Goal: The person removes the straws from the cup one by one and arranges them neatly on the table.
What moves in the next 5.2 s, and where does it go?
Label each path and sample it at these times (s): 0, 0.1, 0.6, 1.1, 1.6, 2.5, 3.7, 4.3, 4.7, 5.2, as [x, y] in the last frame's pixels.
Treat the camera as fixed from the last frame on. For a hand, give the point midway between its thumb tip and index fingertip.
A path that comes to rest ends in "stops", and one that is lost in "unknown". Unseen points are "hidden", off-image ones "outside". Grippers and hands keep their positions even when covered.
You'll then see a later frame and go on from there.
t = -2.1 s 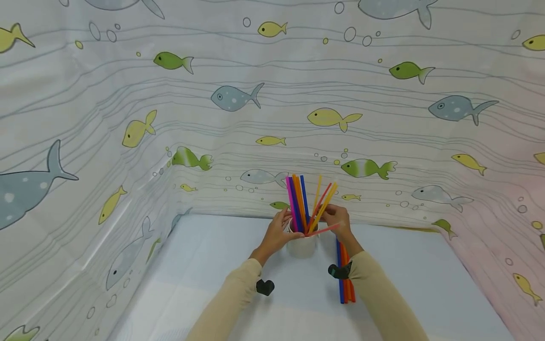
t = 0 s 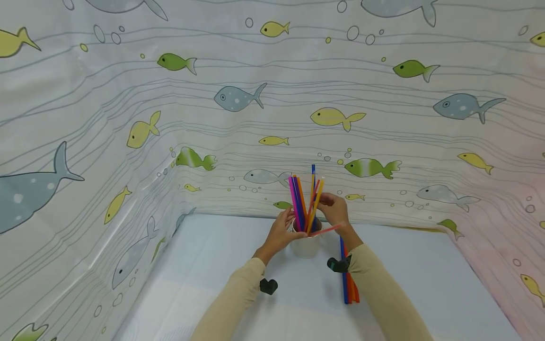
blue straw: [313, 196] [315, 194] [326, 181] [349, 172] [358, 203] [361, 251] [359, 265] [358, 268] [352, 259] [352, 259]
right hand: [311, 200] [313, 197] [323, 177] [345, 168] [353, 194] [357, 238] [353, 252] [353, 253] [353, 246] [325, 223]

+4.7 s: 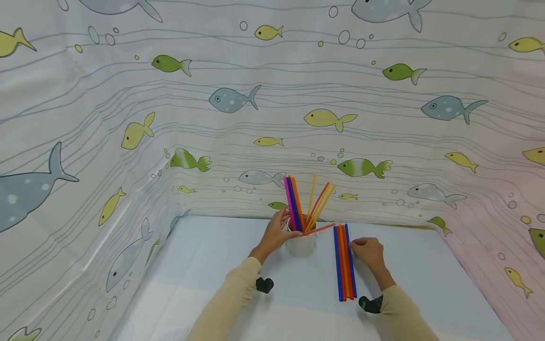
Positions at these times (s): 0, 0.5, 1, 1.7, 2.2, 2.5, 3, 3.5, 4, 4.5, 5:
purple straw: [295, 206] [295, 206] [295, 206] [295, 206] [296, 204] [295, 205] [296, 203] [302, 193] [316, 173] [341, 175] [359, 205]
right hand: [347, 244] [319, 221] [299, 212] [294, 206] [292, 207] [292, 207] [291, 204] [297, 190] [312, 170] [338, 168] [357, 195]

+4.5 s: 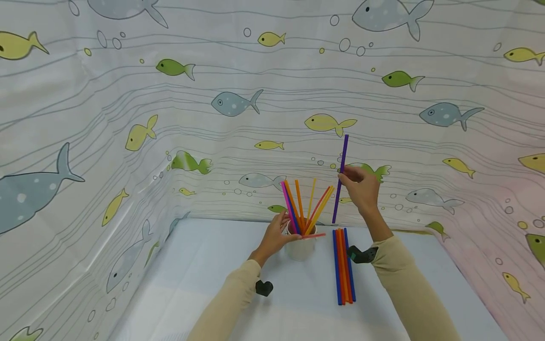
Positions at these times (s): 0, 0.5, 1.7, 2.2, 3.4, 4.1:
purple straw: [341, 178] [358, 209] [358, 251] [356, 255] [354, 259] [354, 260]
right hand: [338, 171] [356, 199] [354, 239] [351, 245] [349, 250] [350, 252]

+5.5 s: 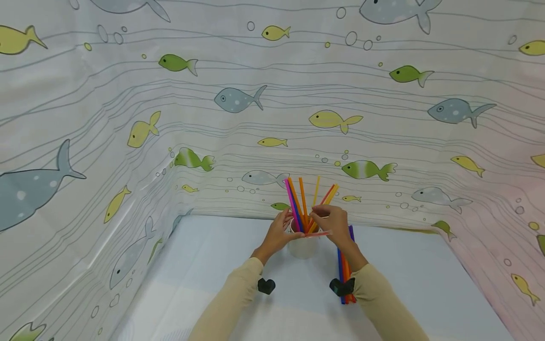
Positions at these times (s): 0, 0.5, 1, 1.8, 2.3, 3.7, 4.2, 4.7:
orange straw: [297, 204] [297, 204] [297, 204] [294, 205] [299, 201] [339, 185] [359, 208] [364, 232]
right hand: [307, 213] [296, 204] [292, 202] [291, 209] [294, 201] [334, 177] [355, 197] [360, 220]

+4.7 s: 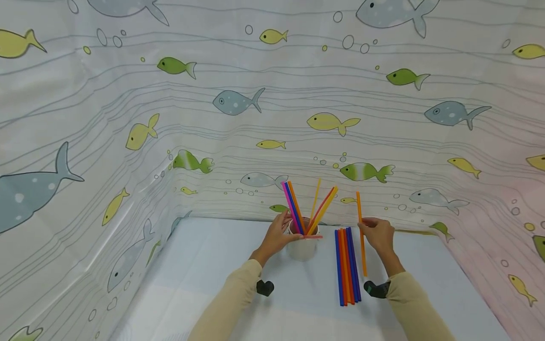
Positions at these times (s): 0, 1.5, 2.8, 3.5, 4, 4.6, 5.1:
orange straw: [362, 234] [362, 258] [361, 260] [351, 250] stops
right hand: [358, 222] [355, 250] [355, 245] [327, 224] [305, 218] [294, 209] [292, 210]

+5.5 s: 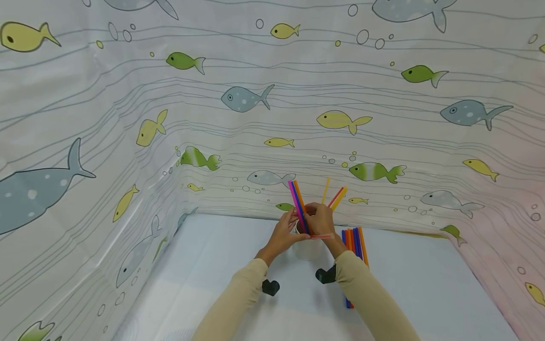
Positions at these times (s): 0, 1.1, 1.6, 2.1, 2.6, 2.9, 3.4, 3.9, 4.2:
orange straw: [303, 207] [307, 198] [315, 181] [337, 184] [362, 202] [369, 218] [376, 240] [375, 256] [374, 259]
right hand: [299, 211] [301, 195] [311, 176] [332, 179] [359, 194] [366, 208] [372, 229] [369, 244] [368, 248]

